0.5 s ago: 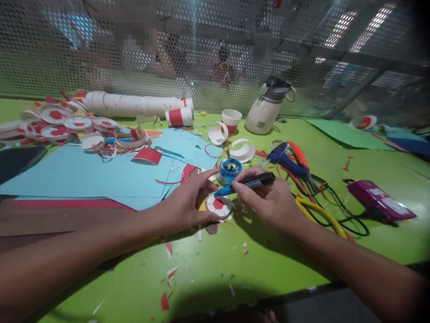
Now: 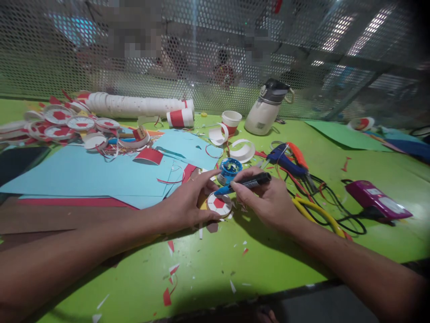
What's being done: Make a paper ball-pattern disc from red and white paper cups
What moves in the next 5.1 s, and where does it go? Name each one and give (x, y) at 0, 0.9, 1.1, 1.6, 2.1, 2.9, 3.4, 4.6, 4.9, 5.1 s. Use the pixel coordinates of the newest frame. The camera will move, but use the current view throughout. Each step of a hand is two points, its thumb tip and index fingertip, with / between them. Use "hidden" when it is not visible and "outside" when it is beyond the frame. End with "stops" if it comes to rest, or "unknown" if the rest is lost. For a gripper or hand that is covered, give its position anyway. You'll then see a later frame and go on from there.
black marker with blue tip: (244, 184) (252, 183) (250, 184) (246, 185) (245, 186) (242, 193) (250, 185) (244, 187) stops
left hand: (220, 216)/(223, 171) (220, 215)/(225, 175) (221, 215)/(223, 174) (221, 216)/(225, 175) (220, 216)/(225, 176) stops
right hand: (233, 186)/(235, 186) (239, 184)/(241, 184) (237, 184)/(240, 185) (235, 186)/(237, 187) (233, 187)/(236, 188) (232, 198)/(231, 195) (240, 185)/(241, 188) (233, 188)/(239, 191) stops

